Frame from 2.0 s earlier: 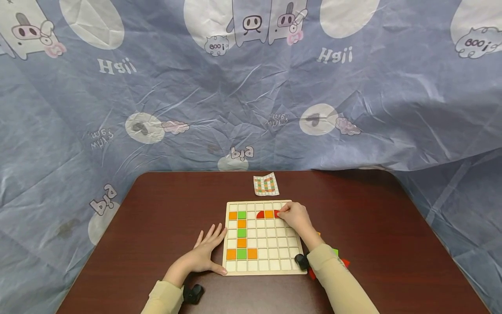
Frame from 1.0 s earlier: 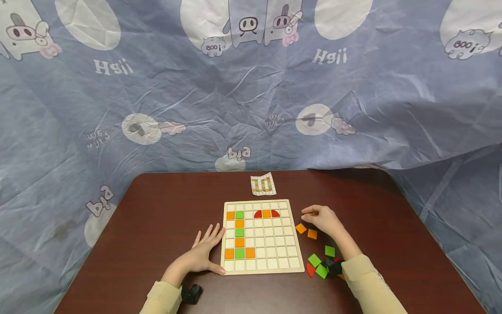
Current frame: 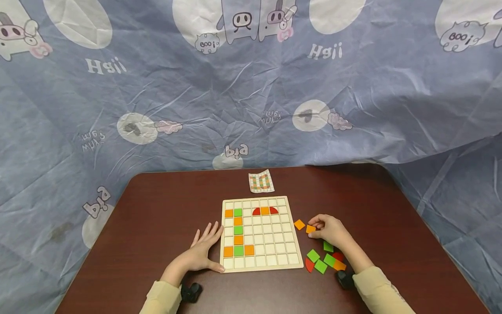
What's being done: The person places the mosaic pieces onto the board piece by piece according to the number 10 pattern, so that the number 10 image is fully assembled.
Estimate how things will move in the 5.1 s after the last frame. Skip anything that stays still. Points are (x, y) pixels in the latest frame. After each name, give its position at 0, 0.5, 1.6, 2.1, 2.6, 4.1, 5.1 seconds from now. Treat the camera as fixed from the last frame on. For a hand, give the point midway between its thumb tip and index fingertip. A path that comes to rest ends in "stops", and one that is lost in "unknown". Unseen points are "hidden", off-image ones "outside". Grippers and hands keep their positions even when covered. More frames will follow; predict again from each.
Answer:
orange square tile: (311, 229) (312, 229) (277, 214) (276, 218) stops
orange square tile: (299, 225) (299, 225) hidden hidden hidden (299, 224) (290, 218)
right hand: (314, 231) (315, 232) (286, 212) (283, 215) (282, 217) (304, 225) (297, 219)

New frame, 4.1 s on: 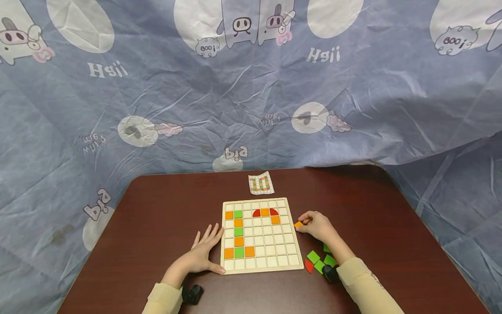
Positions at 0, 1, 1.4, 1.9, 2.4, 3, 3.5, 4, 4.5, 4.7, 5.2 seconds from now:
orange square tile: (299, 225) (290, 219) (280, 220) (277, 228) stops
green square tile: (326, 249) (326, 249) (326, 249) (326, 249) (326, 249) (326, 249) (326, 249) (329, 246) (330, 248) (327, 245) (305, 230)
right hand: (303, 226) (296, 220) (287, 220) (284, 225) (283, 228) (303, 218) (326, 231) (330, 245) (332, 250) (329, 248) (308, 232)

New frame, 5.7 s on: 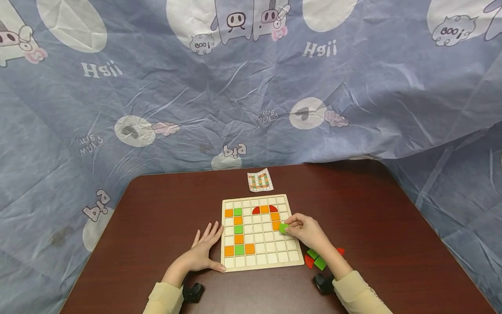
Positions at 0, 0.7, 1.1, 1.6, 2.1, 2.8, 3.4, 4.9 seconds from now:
red quarter-circle tile: (340, 251) (340, 251) (340, 251) (340, 251) (340, 251) (338, 251) (340, 252) (306, 238)
right hand: (291, 228) (285, 233) (286, 235) (294, 229) (320, 228) (342, 250) (343, 256) (308, 237)

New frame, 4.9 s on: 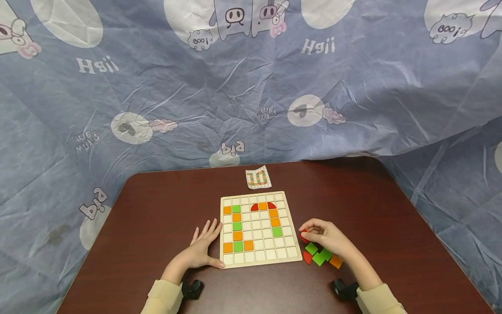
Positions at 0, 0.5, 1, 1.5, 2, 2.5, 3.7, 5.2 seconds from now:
red quarter-circle tile: (304, 235) (282, 238) (279, 242) stops
right hand: (306, 233) (288, 237) (284, 240) (283, 241) (284, 240) (286, 239) (315, 245) (318, 252)

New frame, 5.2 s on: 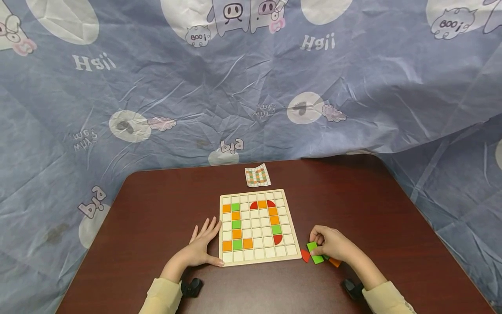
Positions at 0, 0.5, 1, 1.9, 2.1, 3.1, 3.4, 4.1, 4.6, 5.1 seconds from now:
green square tile: (312, 248) (308, 238) (283, 233) (268, 237) (268, 240) stops
green square tile: (318, 258) (318, 258) (318, 258) (318, 258) (318, 258) (318, 258) (318, 258) (318, 258) (325, 264) (332, 269)
right hand: (317, 251) (311, 241) (290, 233) (274, 238) (274, 240) (282, 236) (297, 239) (307, 255) (309, 258) (314, 254)

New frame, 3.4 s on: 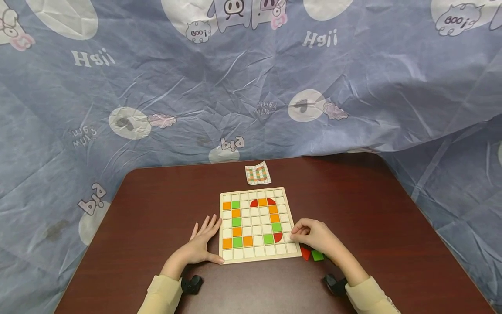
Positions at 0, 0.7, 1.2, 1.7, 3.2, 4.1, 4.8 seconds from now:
red quarter-circle tile: (305, 253) (305, 251) (306, 252) hidden (299, 240) (257, 238) (258, 239)
green square tile: (318, 256) (318, 256) (325, 262) (333, 268) (333, 264) stops
right hand: (297, 237) (308, 254) (309, 256) (314, 253) (303, 244) (262, 239) (262, 238)

